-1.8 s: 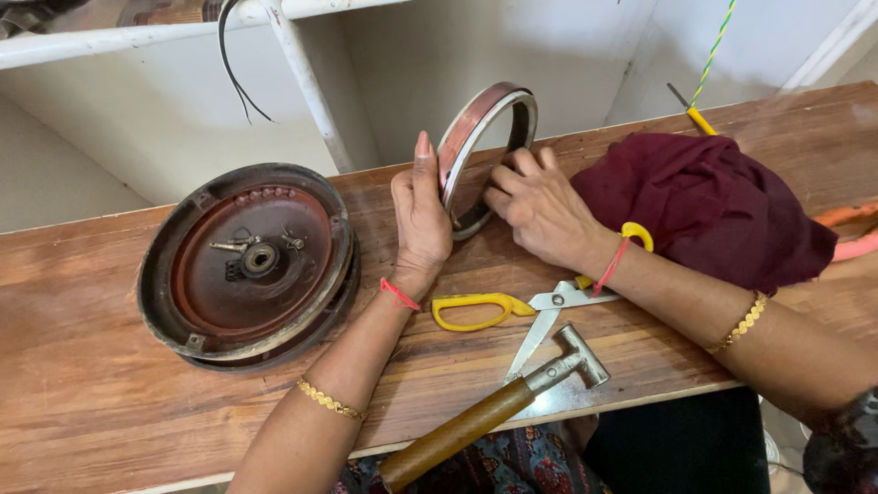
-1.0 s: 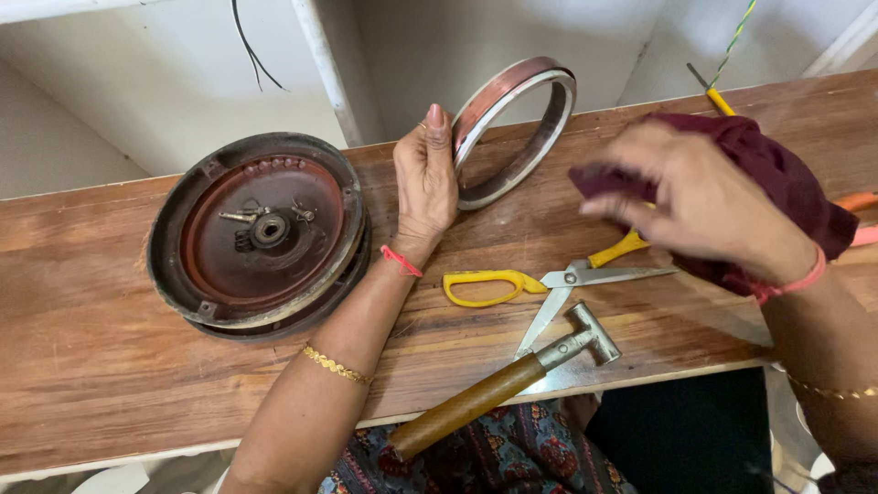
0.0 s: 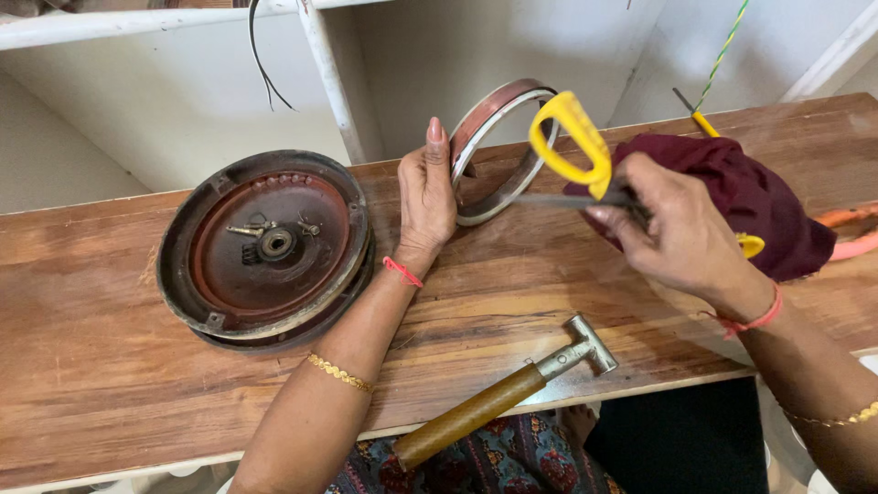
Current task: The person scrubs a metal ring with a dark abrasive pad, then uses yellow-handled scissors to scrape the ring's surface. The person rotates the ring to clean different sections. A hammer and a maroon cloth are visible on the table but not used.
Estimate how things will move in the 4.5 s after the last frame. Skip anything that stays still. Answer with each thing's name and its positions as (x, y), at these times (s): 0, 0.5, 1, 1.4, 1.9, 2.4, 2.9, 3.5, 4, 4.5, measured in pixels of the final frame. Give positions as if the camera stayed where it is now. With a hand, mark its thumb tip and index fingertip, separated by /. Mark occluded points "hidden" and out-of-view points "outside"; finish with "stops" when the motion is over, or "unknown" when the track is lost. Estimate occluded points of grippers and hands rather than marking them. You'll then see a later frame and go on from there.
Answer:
yellow-handled scissors: (620, 200) (575, 198) (587, 200) (587, 203) (588, 196) (583, 201) (580, 201) (575, 212) stops
left hand: (431, 128)/(465, 175) (448, 139)/(457, 187) (450, 143)/(462, 193) (447, 138)/(454, 188) (449, 135)/(457, 189) (451, 136)/(458, 186) (451, 135)/(459, 189) (452, 135)/(458, 187) (450, 130)/(455, 189) (477, 141)/(477, 181)
right hand: (599, 214)/(614, 199) (559, 201)/(577, 182) (570, 203)/(589, 188) (571, 204)/(585, 195) (570, 198)/(586, 192) (568, 205)/(584, 192) (566, 205)/(581, 194) (565, 213)/(577, 199) stops

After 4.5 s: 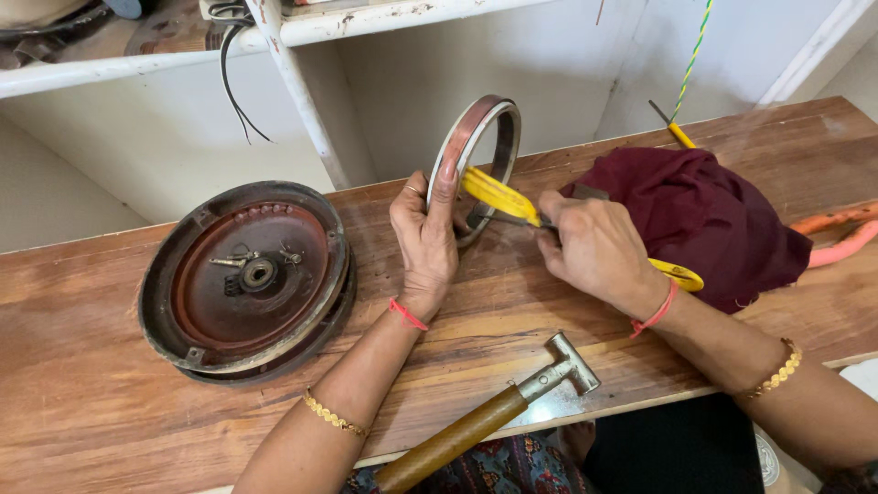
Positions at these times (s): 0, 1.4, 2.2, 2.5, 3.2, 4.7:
metal ring with copper-colored band: (473, 172) (469, 176) (468, 176) (468, 176) (468, 178) (455, 170)
yellow-handled scissors: (554, 229) (560, 217) (565, 213) (564, 215) (548, 227) (546, 215)
left hand: (447, 167)/(452, 204) (453, 152)/(436, 207) (451, 153)/(432, 206) (451, 152)/(433, 209) (449, 154)/(436, 204) (440, 155)/(422, 207)
right hand: (544, 232)/(557, 215) (550, 224)/(557, 214) (547, 223)/(554, 213) (551, 226)/(557, 214) (543, 232)/(544, 222) (541, 226)/(534, 213)

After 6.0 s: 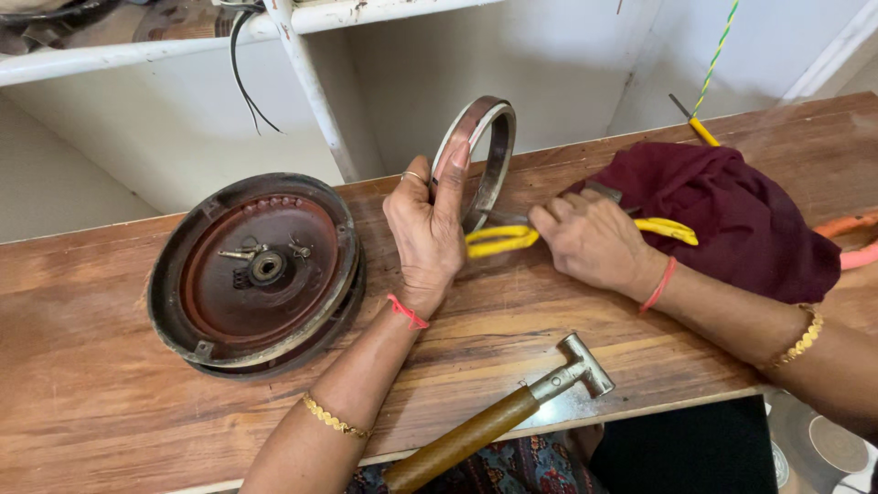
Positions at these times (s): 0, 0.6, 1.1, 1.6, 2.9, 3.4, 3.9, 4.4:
yellow-handled scissors: (557, 229) (554, 235) (558, 229) (554, 234) (556, 226) (556, 207) (558, 209) (560, 231)
left hand: (459, 153)/(435, 206) (460, 154)/(444, 206) (458, 157)/(440, 208) (454, 156)/(437, 210) (436, 148)/(444, 203) stops

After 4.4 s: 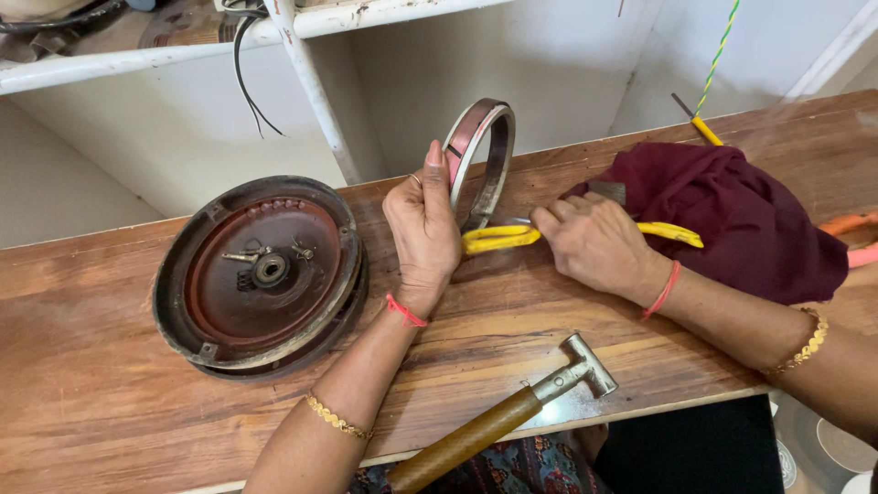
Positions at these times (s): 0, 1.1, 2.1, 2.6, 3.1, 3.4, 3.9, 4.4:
yellow-handled scissors: (560, 229) (560, 234) (562, 231) (564, 228) (563, 227) (563, 235) (565, 231) (587, 206)
right hand: (556, 230)/(549, 216) (560, 237)/(555, 219) (564, 237)/(557, 221) (565, 236)/(559, 220) (565, 236)/(557, 218) (566, 240)/(556, 219) (565, 237)/(555, 218) (580, 215)/(575, 203)

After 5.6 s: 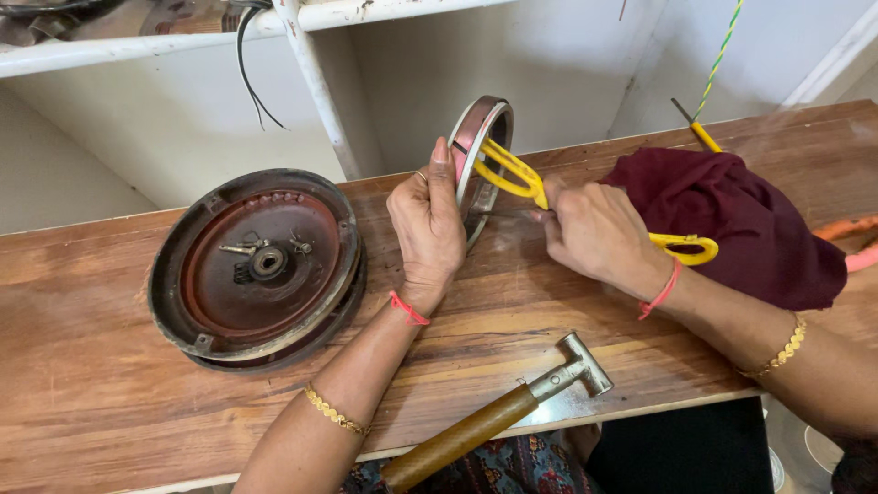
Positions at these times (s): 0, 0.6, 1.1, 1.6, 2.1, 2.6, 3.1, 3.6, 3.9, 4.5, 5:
yellow-handled scissors: (562, 217) (563, 207) (561, 212) (562, 209) (553, 219) (547, 232) (554, 216) (555, 205) (550, 217) (546, 220) (550, 227)
left hand: (440, 147)/(456, 189) (438, 145)/(442, 202) (438, 144)/(443, 204) (439, 145)/(443, 202) (443, 155)/(445, 198) (422, 140)/(431, 203) stops
right hand: (548, 208)/(557, 197) (546, 216)/(556, 200) (548, 220)/(558, 207) (547, 222)/(549, 206) (537, 218)/(547, 205) (539, 224)/(550, 214) (542, 216)/(549, 204) stops

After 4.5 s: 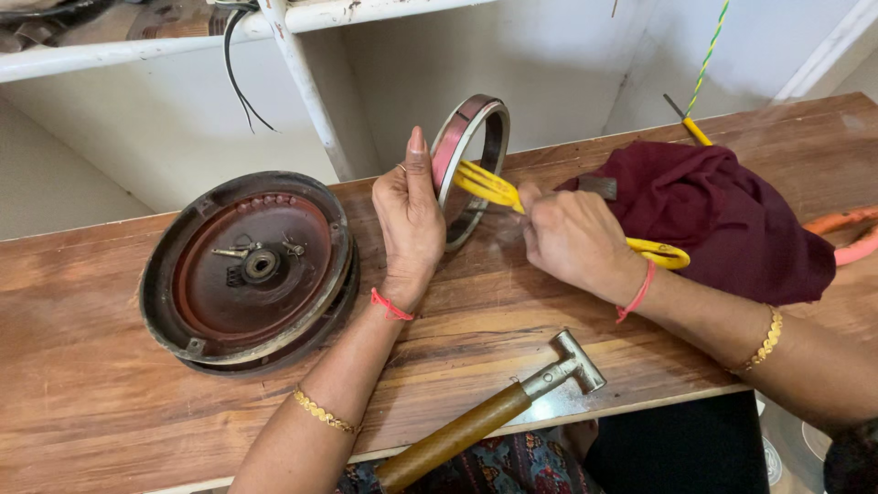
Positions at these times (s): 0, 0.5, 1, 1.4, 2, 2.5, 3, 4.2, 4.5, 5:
yellow-handled scissors: (539, 218) (543, 224) (554, 219) (559, 202) (554, 206) (551, 200) (554, 204) (546, 224) (548, 220) (543, 228)
left hand: (414, 137)/(423, 204) (413, 144)/(427, 203) (460, 159)/(458, 189) (445, 152)/(450, 193) (450, 152)/(450, 192) (450, 143)/(440, 195) (461, 154)/(432, 195) (456, 145)/(451, 190) stops
right hand: (530, 220)/(534, 202) (534, 219)/(540, 204) (543, 213)/(553, 201) (540, 208)/(553, 198) (542, 209)/(549, 195) (537, 209)/(544, 196) (542, 215)/(545, 203) (545, 216)/(545, 201) (541, 214)/(549, 201) (539, 220)/(542, 205)

